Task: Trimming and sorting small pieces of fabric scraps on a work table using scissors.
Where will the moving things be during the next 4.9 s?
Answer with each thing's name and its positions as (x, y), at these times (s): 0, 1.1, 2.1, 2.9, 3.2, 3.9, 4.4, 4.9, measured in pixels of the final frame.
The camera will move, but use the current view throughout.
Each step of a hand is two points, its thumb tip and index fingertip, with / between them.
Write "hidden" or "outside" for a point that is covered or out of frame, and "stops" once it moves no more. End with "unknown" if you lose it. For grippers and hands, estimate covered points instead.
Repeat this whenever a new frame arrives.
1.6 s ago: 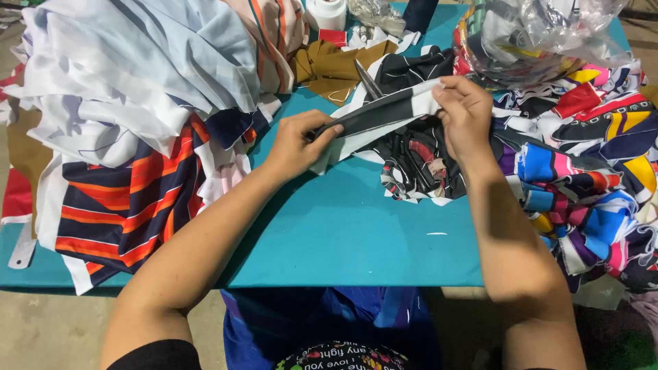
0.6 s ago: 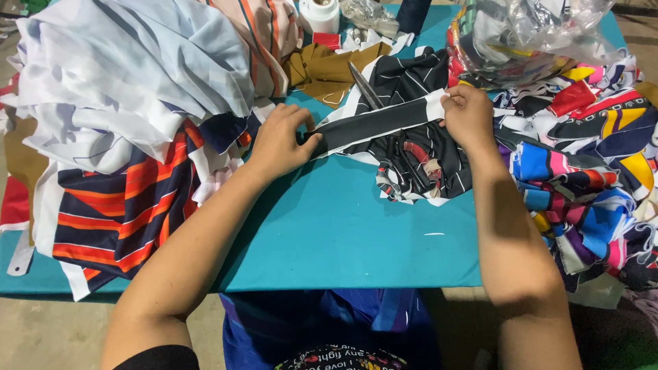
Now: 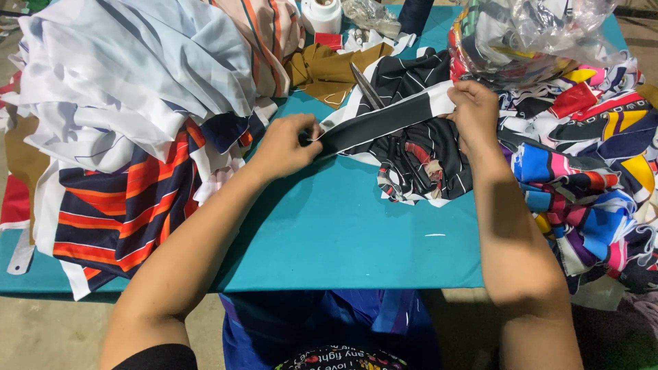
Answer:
black fabric strip with white edges: (380, 122) (334, 148) (346, 142) (346, 137) (349, 136) (357, 142) (360, 142) (368, 142)
left hand: (319, 142)/(315, 140) (325, 144)/(331, 136) (326, 144)/(333, 148) (323, 136)/(327, 131) (323, 138)/(326, 130) (333, 156)/(340, 150) (342, 164)/(347, 140) (345, 162)/(347, 156)
right hand: (451, 88)/(451, 85) (346, 139)/(341, 136) (366, 139)/(356, 126) (368, 138)/(364, 131) (373, 132)/(370, 127) (381, 128)/(374, 126) (381, 131)/(376, 128) (395, 117)/(390, 116)

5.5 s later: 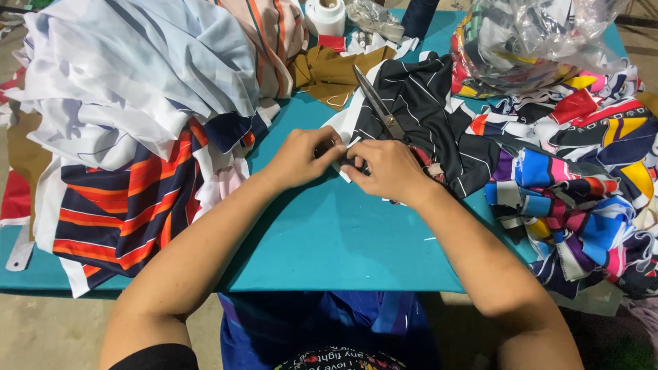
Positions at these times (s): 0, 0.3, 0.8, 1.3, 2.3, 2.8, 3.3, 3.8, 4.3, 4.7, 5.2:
black fabric strip with white edges: (350, 162) (354, 161) (344, 141) (348, 154) (346, 150) (344, 155) (354, 152) (344, 160) (347, 157) (351, 151) (353, 147)
left hand: (341, 147)/(339, 150) (341, 163)/(339, 156) (335, 144)/(338, 139) (335, 155)/(340, 154) (337, 144)/(342, 148) (340, 152)/(342, 152) (342, 155)/(345, 154) (341, 165)/(337, 158) (338, 163)/(336, 157) (343, 163)/(343, 153) (353, 150)/(347, 160)
right hand: (349, 165)/(350, 160) (362, 145)/(368, 134) (362, 144)/(359, 138) (357, 153)/(355, 150) (357, 146)/(363, 152) (356, 156)/(345, 155) (355, 149)/(351, 142) (357, 166)/(355, 163) (355, 159)/(353, 152) (358, 153)/(358, 138) (359, 139)/(356, 129)

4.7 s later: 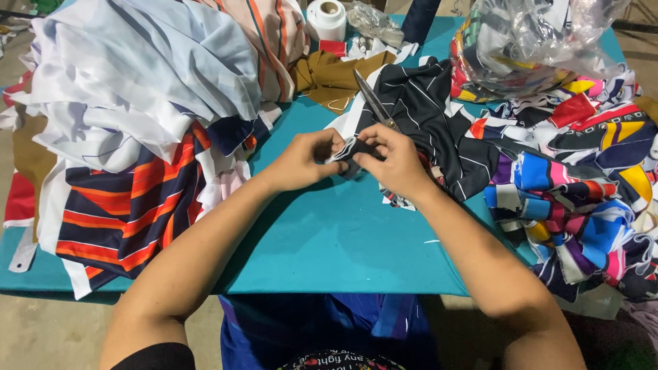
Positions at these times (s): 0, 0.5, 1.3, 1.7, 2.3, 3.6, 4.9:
left hand: (342, 166)/(343, 156) (352, 153)/(347, 163) (345, 146)/(353, 150) (339, 142)/(348, 151) (336, 138)/(339, 151) (338, 148)/(345, 136) (339, 145)/(346, 137)
right hand: (358, 156)/(358, 141) (359, 142)/(356, 132) (354, 145)/(352, 150) (353, 150)/(352, 152) (348, 148)/(344, 150) (352, 148)/(350, 137) (362, 150)/(344, 146)

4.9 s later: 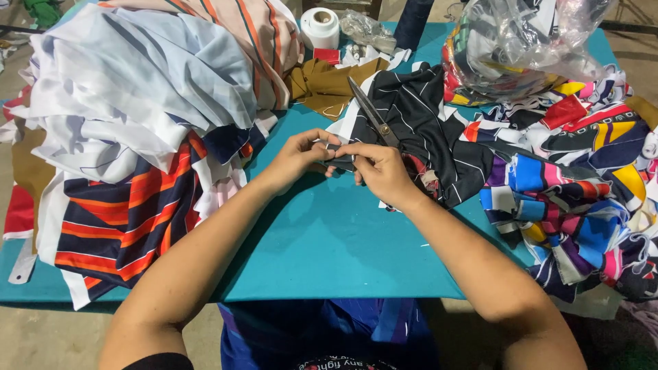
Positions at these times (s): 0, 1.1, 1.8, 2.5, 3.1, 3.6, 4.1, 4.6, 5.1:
black fabric strip with white edges: (340, 157) (344, 153) (342, 155) (644, 61) hidden hidden hidden hidden hidden
large scissors with cloth-wrapped handles: (385, 129) (385, 129) (385, 129) (385, 129) (385, 129) (385, 129) (404, 123) (434, 98) (440, 95)
black pinstriped fabric panel: (419, 129) (419, 129) (419, 129) (419, 129) (419, 129) (419, 129) (398, 131) (388, 133) (379, 139)
left hand: (333, 153)/(340, 144) (335, 159)/(337, 150) (338, 158)/(348, 145) (335, 158)/(340, 160) (337, 157)/(341, 153) (337, 164)/(341, 160) (353, 176)/(363, 152) (304, 145)/(309, 135) (284, 140)/(301, 125)
right hand: (356, 156)/(338, 153) (351, 152)/(345, 146) (348, 159)/(343, 151) (641, 90)/outside (443, 124)/(446, 81) (385, 151)/(398, 139) (401, 135)/(410, 126) (424, 110)/(437, 89) (433, 106)/(447, 76)

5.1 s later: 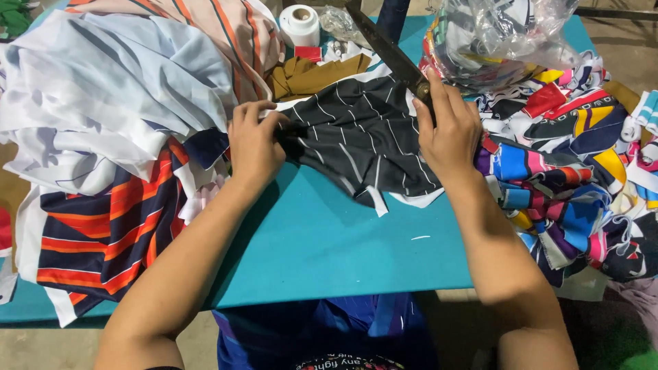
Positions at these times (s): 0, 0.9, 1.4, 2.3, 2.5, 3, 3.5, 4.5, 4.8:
large scissors with cloth-wrapped handles: (423, 88) (407, 104) (408, 103) (336, 149) stops
black pinstriped fabric panel: (364, 136) (357, 132) (342, 175) stops
left hand: (269, 141)/(285, 125) (336, 180)/(340, 171) (332, 169)/(342, 164) (326, 140)/(334, 147) stops
right hand: (416, 99)/(428, 69) (405, 117)/(408, 94) (408, 114)/(410, 92) (393, 169)/(370, 137) (408, 184)/(414, 150) (401, 158)/(387, 159) (400, 143)/(373, 110) (366, 137)/(361, 127) (397, 142)/(376, 126)

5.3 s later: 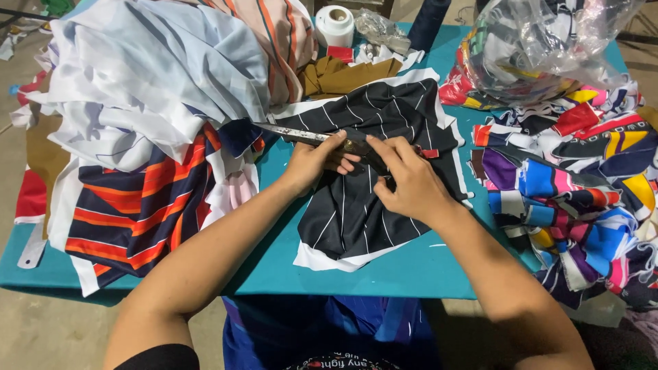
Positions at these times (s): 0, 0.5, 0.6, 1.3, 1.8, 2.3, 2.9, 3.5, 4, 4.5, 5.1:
large scissors with cloth-wrapped handles: (355, 144) (352, 151) (357, 153) (360, 153) (405, 100) (446, 89) (454, 86) (471, 82) (465, 85) (461, 83) (469, 112)
black pinstriped fabric panel: (365, 177) (365, 177) (365, 177) (365, 177) (376, 177) (390, 175) (386, 175) (392, 180) (400, 167) (394, 155) (381, 132)
left hand: (345, 133)/(353, 146) (345, 134)/(358, 142) (350, 137)/(367, 146) (351, 138)/(370, 148) (358, 156)/(358, 149) (364, 165)/(372, 153) (329, 136)/(339, 125) (421, 112)/(389, 86) (425, 60)/(426, 53) (375, 130)/(376, 108) (435, 169)/(432, 151)
right hand: (382, 178)/(369, 142) (395, 185)/(380, 143) (403, 194)/(391, 158) (405, 207)/(406, 171) (402, 147)/(419, 129) (434, 136)/(453, 120) (433, 124)/(456, 110) (442, 122)/(472, 111) (440, 123)/(473, 107) (442, 125)/(466, 111) (444, 128)/(477, 117)

